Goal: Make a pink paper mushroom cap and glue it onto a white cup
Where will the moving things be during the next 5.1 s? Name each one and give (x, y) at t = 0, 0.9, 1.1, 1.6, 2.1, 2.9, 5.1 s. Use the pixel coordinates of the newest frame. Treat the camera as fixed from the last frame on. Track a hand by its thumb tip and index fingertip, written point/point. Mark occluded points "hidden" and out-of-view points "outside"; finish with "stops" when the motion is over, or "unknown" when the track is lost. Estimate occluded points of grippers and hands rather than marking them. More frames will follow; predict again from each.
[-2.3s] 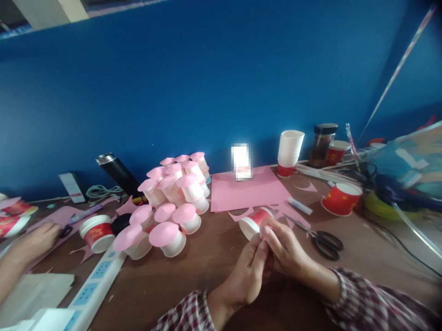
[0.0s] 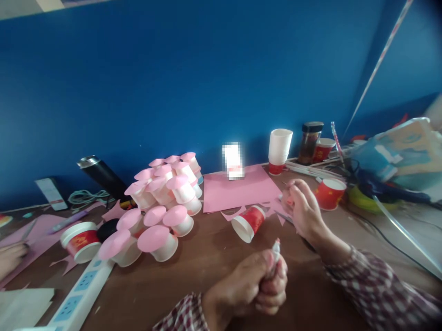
red and white paper cup: (249, 223) (249, 223) (249, 223) (249, 223) (247, 212) (237, 208) (237, 214)
white marker pen: (275, 257) (253, 249) (242, 234) (262, 216) (271, 201) (278, 218) hidden
left hand: (271, 255)/(280, 281) (250, 248)/(252, 236) (232, 229)/(234, 220) (236, 225)/(240, 221) (252, 222)/(243, 201) (227, 206)/(237, 205) (227, 206)/(238, 206)
right hand: (295, 182)/(291, 184) (292, 185)/(291, 181) (274, 197)/(275, 180) (262, 227)/(256, 215) (273, 208)/(268, 194) (270, 218)/(269, 214) unknown

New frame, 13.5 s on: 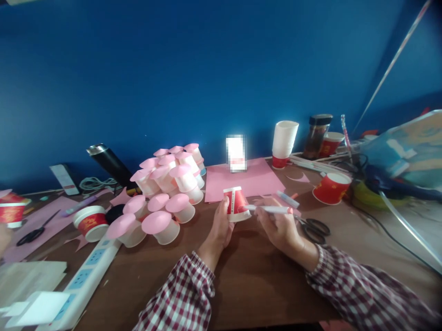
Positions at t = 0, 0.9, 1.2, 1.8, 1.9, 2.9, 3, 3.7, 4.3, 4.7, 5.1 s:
white marker pen: (270, 209) (270, 208) (269, 208) (266, 207) (265, 208) (265, 219) (265, 219) (262, 217) (264, 214) (266, 211) (266, 210)

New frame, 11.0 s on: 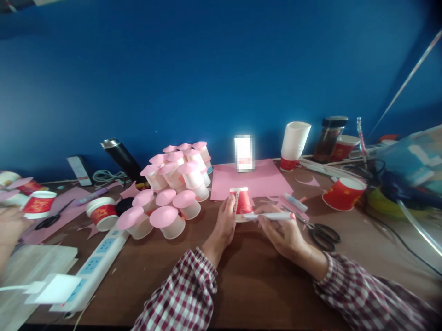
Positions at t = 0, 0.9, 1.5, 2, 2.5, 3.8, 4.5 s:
white marker pen: (269, 216) (272, 211) (272, 206) (271, 207) (272, 206) (269, 209) (268, 211)
right hand: (260, 217)/(256, 216) (262, 210)/(259, 213) (264, 206)/(261, 210) (264, 205)/(261, 209) (264, 205)/(261, 207) (263, 207)/(261, 214) (261, 210)/(259, 215)

